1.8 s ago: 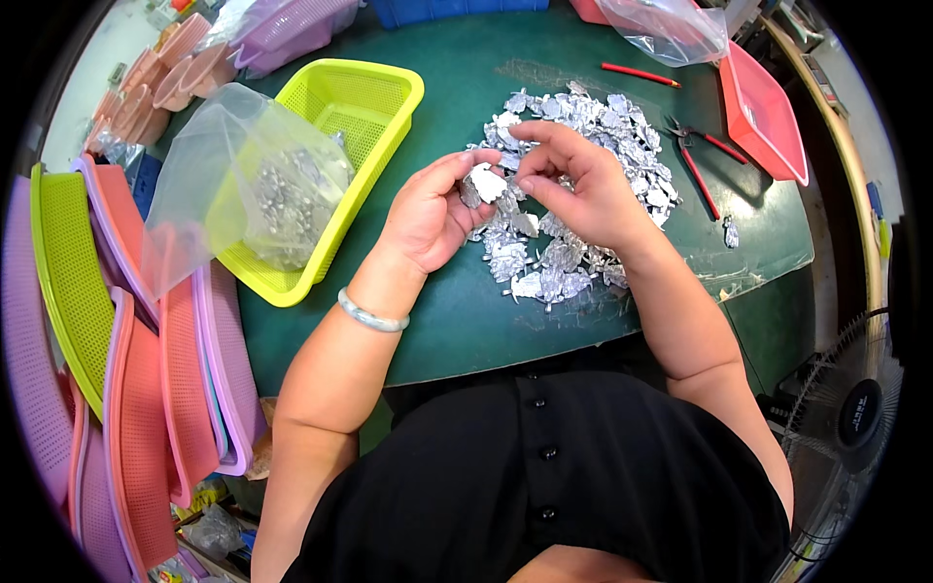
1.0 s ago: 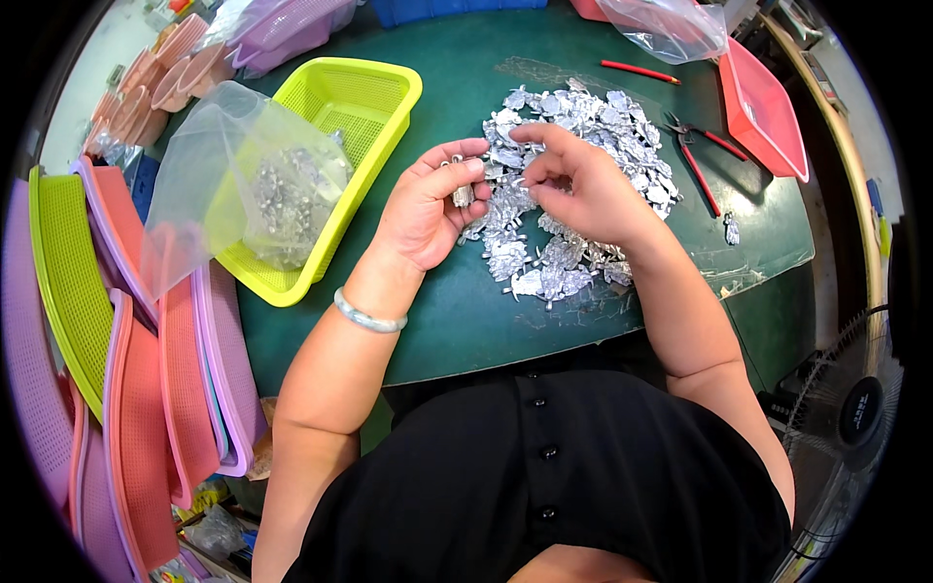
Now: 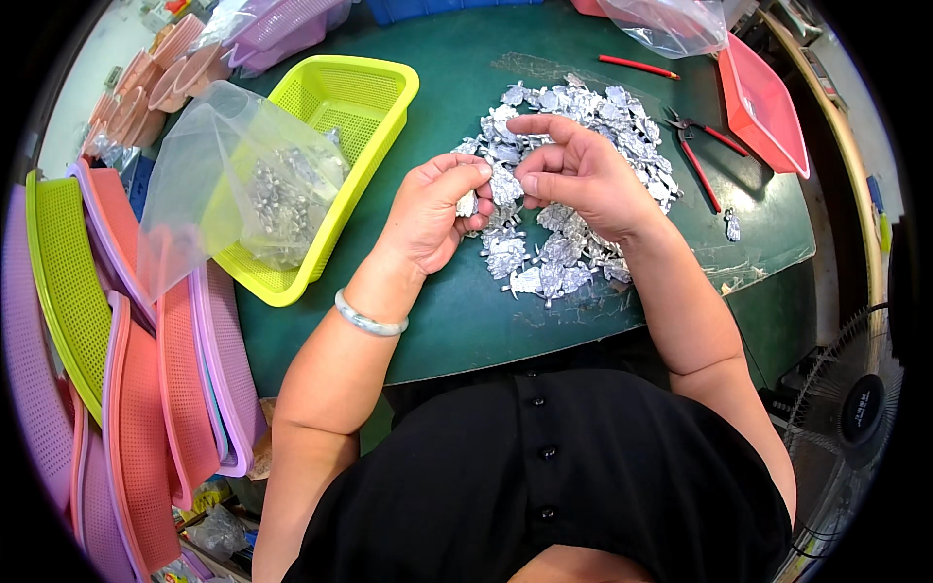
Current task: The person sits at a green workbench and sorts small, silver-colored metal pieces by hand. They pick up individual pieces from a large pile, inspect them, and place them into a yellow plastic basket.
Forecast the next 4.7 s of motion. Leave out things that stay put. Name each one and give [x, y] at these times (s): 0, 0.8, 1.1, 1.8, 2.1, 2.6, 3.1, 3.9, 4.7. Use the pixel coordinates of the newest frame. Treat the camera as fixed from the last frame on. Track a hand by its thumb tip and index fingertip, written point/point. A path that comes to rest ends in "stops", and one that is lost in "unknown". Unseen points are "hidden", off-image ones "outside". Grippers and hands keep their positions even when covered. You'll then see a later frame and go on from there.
handful of silver metal pieces: [466, 203] [485, 199] [467, 179] [439, 183] [442, 190] [440, 177] hidden hidden hidden
silver metal piece: [504, 185] [503, 173] [473, 172] hidden hidden hidden hidden hidden hidden
left hand: [486, 167]/[484, 169] [486, 162]/[497, 159] [447, 148]/[485, 144] [443, 145]/[454, 136] [451, 155]/[459, 142] [488, 170]/[488, 164] [509, 219]/[503, 189] [517, 218]/[494, 203] [524, 220]/[499, 208]
right hand: [526, 181]/[511, 131] [523, 179]/[515, 124] [537, 159]/[531, 115] [526, 221]/[498, 178] [528, 213]/[496, 179] [539, 204]/[505, 174] [541, 195]/[514, 162] [526, 185]/[511, 146] [525, 182]/[511, 142]

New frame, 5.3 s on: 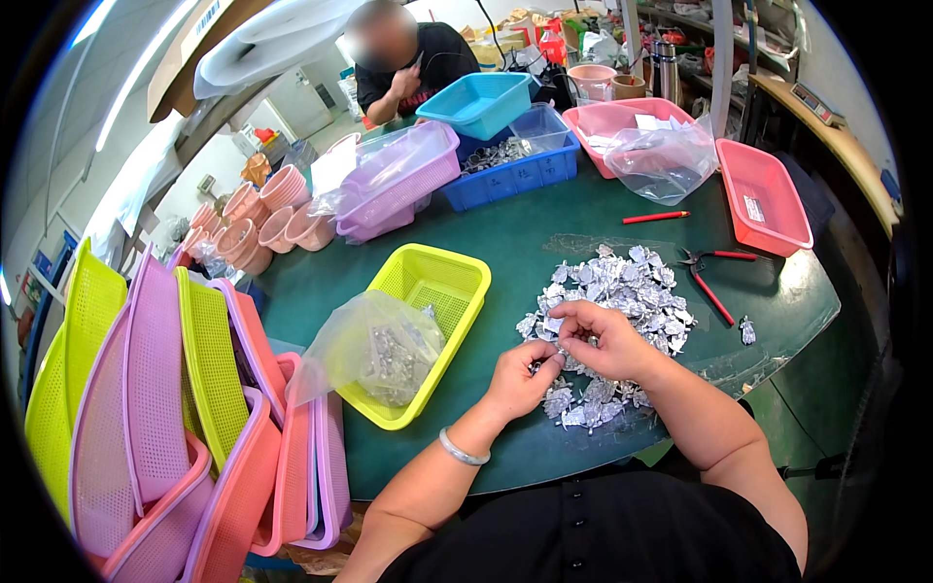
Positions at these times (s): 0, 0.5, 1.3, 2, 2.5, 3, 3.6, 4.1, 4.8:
silver metal piece: [561, 354] [562, 354] [544, 332] [550, 336] [552, 338] [553, 338] [544, 338] hidden hidden
left hand: [560, 360]/[558, 363] [560, 362]/[559, 363] [528, 333]/[531, 343] [535, 333]/[540, 345] [537, 334]/[541, 344] [536, 334]/[541, 343] [535, 328]/[551, 328] [514, 328]/[529, 318] [535, 331]/[540, 339]
right hand: [567, 344]/[554, 317] [567, 346]/[554, 320] [568, 329]/[553, 306] [569, 337]/[554, 307] [569, 337]/[555, 309] [569, 338]/[555, 310] [559, 348]/[546, 319] [587, 364]/[559, 341] [566, 347]/[553, 290]

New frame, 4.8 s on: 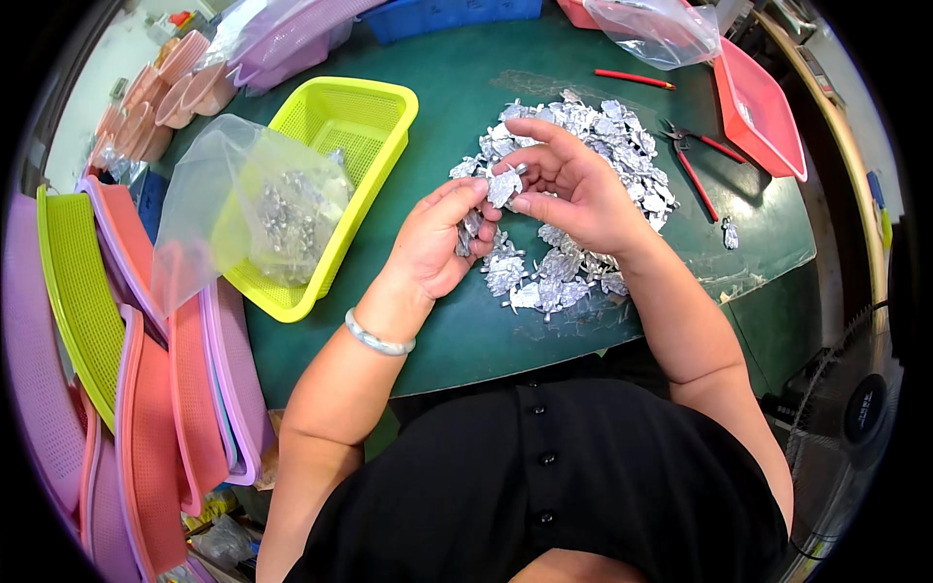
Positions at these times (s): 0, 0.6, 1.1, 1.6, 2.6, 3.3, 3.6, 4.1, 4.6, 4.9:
handful of silver metal pieces: [468, 229] [464, 228] [461, 227] [461, 228] [441, 217] [463, 231] stops
left hand: [478, 180]/[485, 191] [488, 187]/[492, 189] [477, 179]/[477, 186] [468, 173]/[475, 185] [454, 173]/[457, 170] [483, 189]/[486, 185] [484, 188]/[493, 189] [472, 175]/[487, 182] stops
right hand: [523, 205]/[508, 126] [512, 214]/[499, 144] [520, 196]/[506, 143] [520, 196]/[508, 142] [516, 234]/[483, 186] [524, 183]/[516, 141] [520, 194]/[510, 146] [523, 191]/[514, 146] [521, 194]/[512, 148] [520, 196]/[509, 157]

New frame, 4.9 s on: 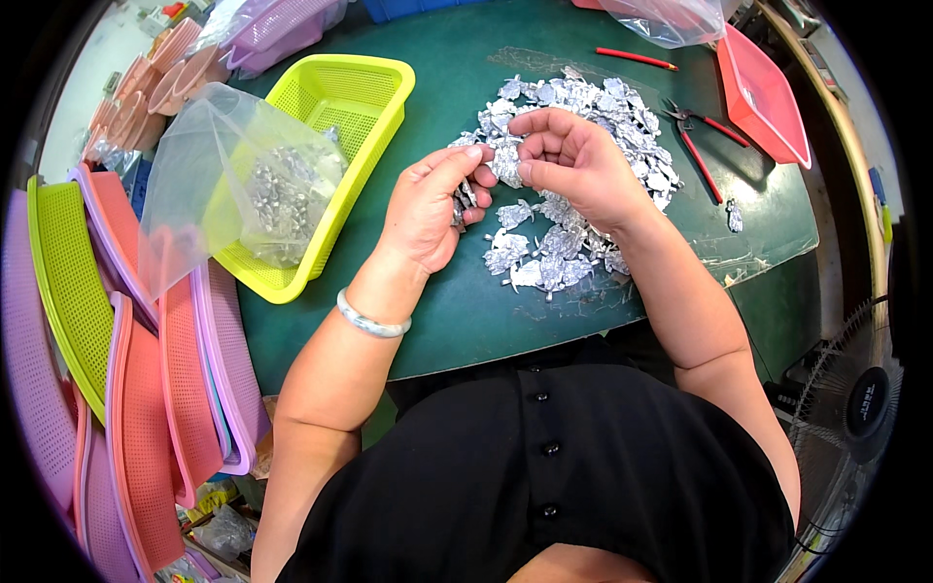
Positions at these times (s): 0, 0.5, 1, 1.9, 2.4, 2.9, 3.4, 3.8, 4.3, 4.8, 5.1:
handful of silver metal pieces: [462, 203] [463, 194] [460, 187] [476, 219] [470, 208] stops
silver metal piece: [504, 165] [484, 163] [472, 168] hidden hidden hidden hidden hidden hidden hidden hidden
silver metal piece: [513, 214] [513, 214] [513, 214] [512, 180] [502, 169] [504, 166] [504, 167] [504, 168] [500, 171] [498, 169] [506, 161]
left hand: [473, 149]/[489, 156] [457, 138]/[493, 153] [451, 137]/[478, 155] [496, 178]/[500, 179] [488, 167]/[488, 164] [481, 166]/[485, 163] unknown
right hand: [522, 170]/[509, 131] [523, 181]/[509, 152] [543, 205]/[520, 196] [536, 157]/[525, 112] [523, 176]/[506, 127] [525, 172]/[510, 127] unknown

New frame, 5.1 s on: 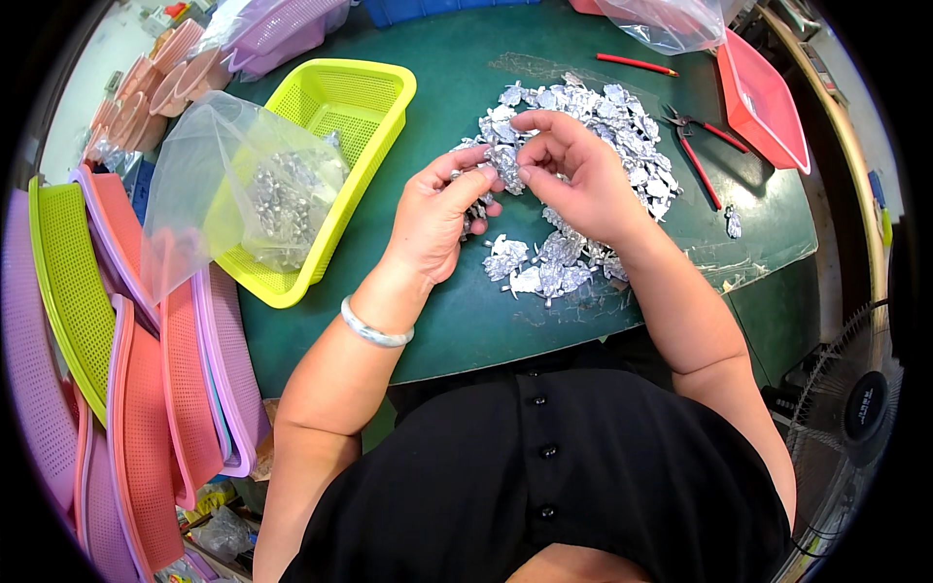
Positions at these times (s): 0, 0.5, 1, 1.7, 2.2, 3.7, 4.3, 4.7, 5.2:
handful of silver metal pieces: [474, 213] [464, 204] [459, 196] [125, 210] [213, 261] hidden hidden hidden hidden
silver metal piece: [506, 168] [491, 155] [479, 169] hidden hidden hidden hidden hidden hidden
silver metal piece: hidden hidden hidden hidden hidden [462, 223] [498, 180] [499, 188] [498, 191]
left hand: [488, 170]/[492, 157] [464, 153]/[486, 152] [466, 160]/[472, 160] [149, 191]/[149, 194] [226, 244]/[225, 251] [441, 238]/[430, 222] [473, 158]/[482, 158] [480, 161]/[490, 154] [480, 164]/[490, 154]
right hand: [525, 174]/[516, 127] [525, 175]/[516, 128] [538, 149]/[527, 116] [520, 195]/[498, 170] [509, 188]/[481, 161] [487, 217]/[444, 203] [524, 179]/[506, 132] [524, 183]/[507, 144] [522, 190]/[505, 150]

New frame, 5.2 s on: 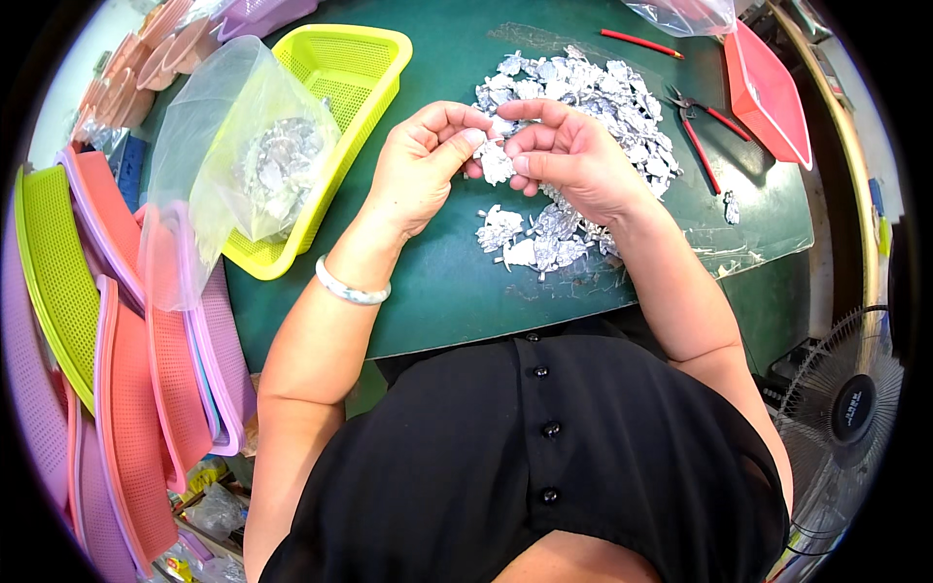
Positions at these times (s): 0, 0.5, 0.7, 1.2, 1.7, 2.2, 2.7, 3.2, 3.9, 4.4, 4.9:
silver metal piece: [494, 160] [478, 163] [475, 161] [469, 211] [478, 191] [480, 193] [466, 178] [461, 176] [468, 197] [457, 197] [465, 196]
silver metal piece: [499, 227] [499, 227] [499, 227] [502, 207] [505, 163] [509, 162] [471, 176] [465, 172] hidden hidden hidden
silver metal piece: hidden hidden hidden hidden [505, 223] [505, 223] [505, 223] [505, 223] [512, 176] [505, 167] [506, 164]
left hand: [476, 132]/[488, 122] [454, 119]/[494, 128] [450, 114]/[490, 122] [501, 173]/[504, 179] [489, 155]/[491, 150] [492, 155]/[498, 151] [460, 126]/[491, 133] [442, 115]/[481, 134] [493, 155]/[503, 151] [485, 145]/[483, 153] [485, 144]/[492, 152]
right hand: [520, 161]/[503, 118] [521, 189]/[496, 138] [523, 234]/[495, 194] [526, 203]/[501, 143] [531, 181]/[523, 131] [530, 176]/[527, 121] [528, 194]/[516, 145] [522, 226]/[494, 172] [531, 172]/[518, 140] [533, 168]/[515, 138] [528, 174]/[521, 130]

